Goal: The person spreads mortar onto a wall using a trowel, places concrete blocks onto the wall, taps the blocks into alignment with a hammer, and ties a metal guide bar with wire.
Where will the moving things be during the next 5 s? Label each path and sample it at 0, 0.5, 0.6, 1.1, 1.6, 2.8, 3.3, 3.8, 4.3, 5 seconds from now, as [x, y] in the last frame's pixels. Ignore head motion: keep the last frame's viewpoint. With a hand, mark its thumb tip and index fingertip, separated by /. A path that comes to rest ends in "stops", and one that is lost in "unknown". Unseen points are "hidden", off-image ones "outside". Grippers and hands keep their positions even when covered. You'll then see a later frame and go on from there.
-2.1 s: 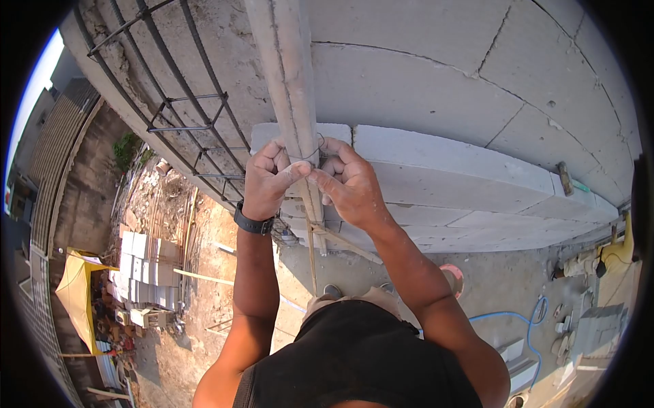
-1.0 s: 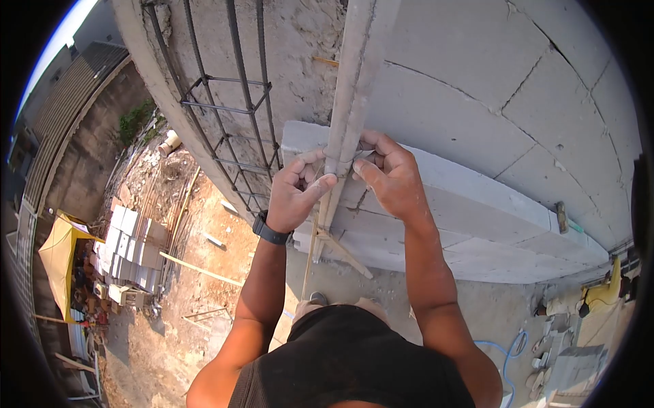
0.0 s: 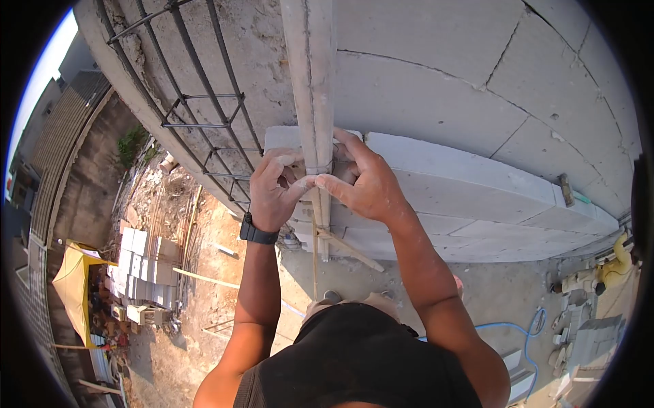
thin metal tie wire: [321, 167] [321, 170] [320, 170] [320, 174] [319, 176] [319, 177] [318, 175] [318, 174] [319, 177] [319, 181]
left hand: [316, 179]/[302, 155] [314, 180]/[302, 165] stops
right hand: [321, 181]/[335, 133] [316, 182]/[328, 141] [316, 181]/[326, 144] [330, 176]/[340, 153] [332, 180]/[337, 159] [326, 187]/[331, 160] [325, 185]/[331, 158] [326, 184]/[330, 159] [327, 189]/[331, 159] [332, 217]/[345, 176]

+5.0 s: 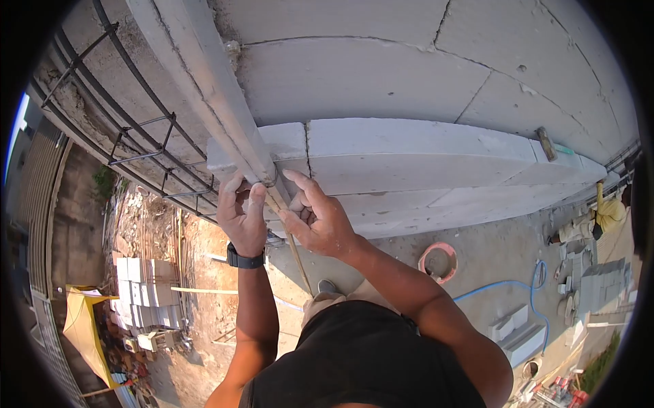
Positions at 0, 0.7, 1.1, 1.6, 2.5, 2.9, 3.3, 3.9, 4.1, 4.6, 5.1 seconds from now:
trowel with wooden handle: hidden hidden [429, 274] [429, 274] [429, 274] [429, 274] [438, 271] [435, 266] [433, 273] [440, 276] [454, 276]
left hand: [262, 187]/[247, 171] [345, 234]/[336, 228] [445, 259]/[441, 251] [505, 233]/[507, 220] [445, 277]/[437, 268] [424, 269]/[420, 257] [417, 272]/[414, 259] [418, 274]/[414, 260] [417, 274]/[414, 260] [419, 273]/[414, 260] [426, 279]/[419, 263]
right hand: [285, 218]/[290, 173] [345, 263]/[343, 243] [423, 265]/[422, 254] [557, 187]/[557, 179] [449, 282]/[447, 284] [426, 276]/[429, 276] [434, 280]/[434, 280] [432, 275]/[432, 275] [433, 282]/[431, 280] [436, 285]/[436, 283] [453, 289]/[450, 285]

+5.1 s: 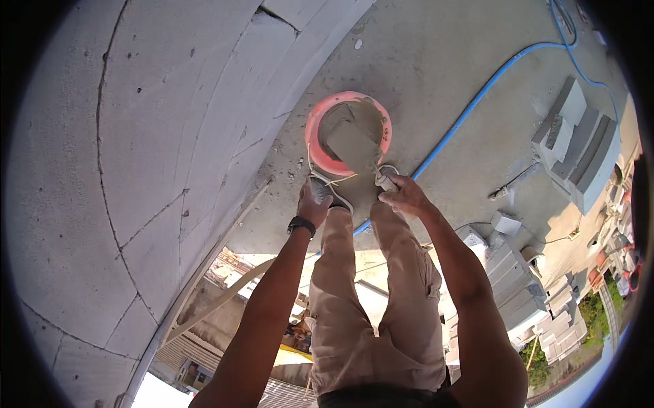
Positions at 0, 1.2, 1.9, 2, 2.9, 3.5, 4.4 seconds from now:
trowel with wooden handle: [371, 165] outside [107, 389] [102, 385] [111, 388] [114, 388] [98, 391]
left hand: [331, 198]/[307, 178] [144, 386]/[145, 382] [130, 386]/[125, 379] [130, 387]/[125, 380] [130, 387]/[127, 379] [133, 389]/[128, 381] [131, 379]/[128, 369]
right hand: [382, 197]/[379, 182] outside [113, 396]/[104, 387] [108, 393]/[99, 384] [117, 394]/[108, 385] [110, 396]/[106, 387] [94, 405]/[90, 393]

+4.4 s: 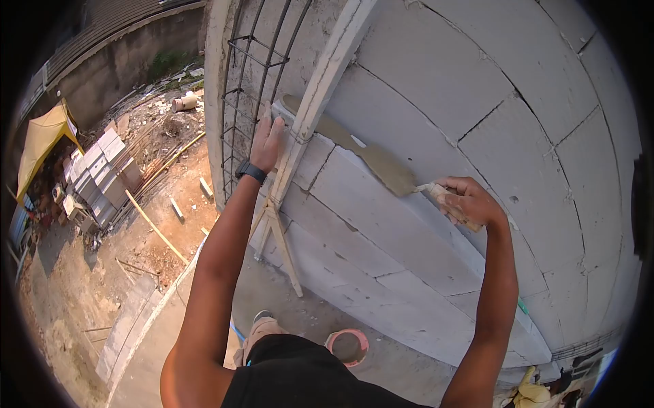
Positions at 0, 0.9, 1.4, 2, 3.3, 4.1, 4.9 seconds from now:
trowel with wooden handle: [415, 189] [454, 285] [357, 367] [339, 353] [481, 245] [398, 163] [424, 199]
left hand: [279, 121]/[273, 109] [339, 318]/[325, 298] [307, 376]/[318, 364] [316, 359]/[326, 346] [347, 317]/[322, 291] [377, 255]/[368, 211] [371, 258]/[369, 212]
right hand: [444, 200]/[433, 192] [440, 314]/[450, 300] [352, 377]/[354, 376] [335, 358]/[335, 358] [480, 268]/[486, 252] [406, 193]/[415, 176] [437, 200]/[437, 209]

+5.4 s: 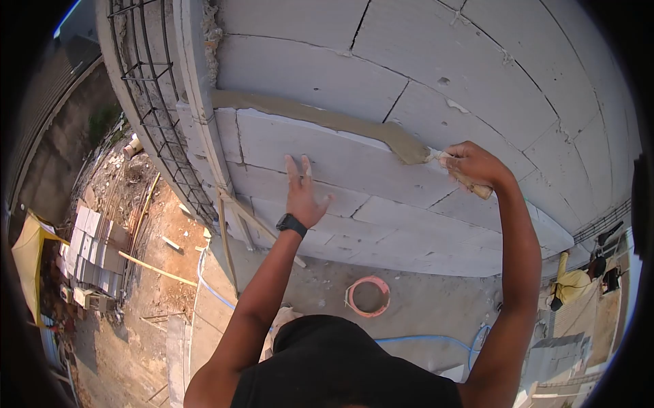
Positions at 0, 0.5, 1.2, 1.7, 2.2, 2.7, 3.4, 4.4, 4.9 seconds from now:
trowel with wooden handle: [427, 157] [396, 152] [345, 131] [440, 174] [448, 181] [432, 188] [399, 307] [373, 304] [373, 304]
left hand: [330, 195]/[303, 156] [327, 197]/[303, 156] [321, 200]/[303, 161] [324, 200]/[305, 162] [327, 223]/[307, 188] [328, 245]/[318, 212] [350, 294]/[352, 263] [391, 340]/[401, 321] [354, 395]/[369, 379]
right hand: [442, 159]/[444, 169] [413, 157]/[413, 167] [354, 135]/[367, 140] [450, 178]/[453, 185] [459, 185]/[461, 196] [452, 189]/[453, 201] [415, 313]/[414, 311] [384, 361]/[378, 364] outside

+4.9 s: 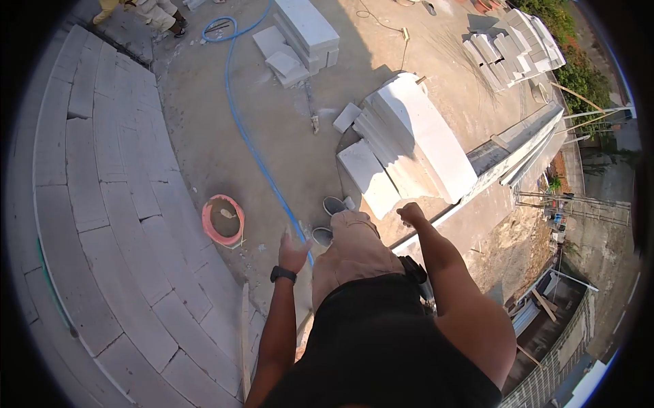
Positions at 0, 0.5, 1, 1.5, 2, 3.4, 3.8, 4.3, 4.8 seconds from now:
large white concrete block: [427, 136] [427, 136] [426, 135] [441, 129] [439, 124] outside outside outside outside
left hand: [311, 240]/[285, 224] [361, 160]/[341, 141] [381, 95]/[367, 97] [400, 87]/[388, 78] [363, 159]/[354, 146] outside outside outside outside
right hand: [397, 210]/[401, 219] [456, 198]/[461, 210] [460, 189]/[453, 196] [476, 179]/[479, 186] [437, 142]/[452, 118] unknown

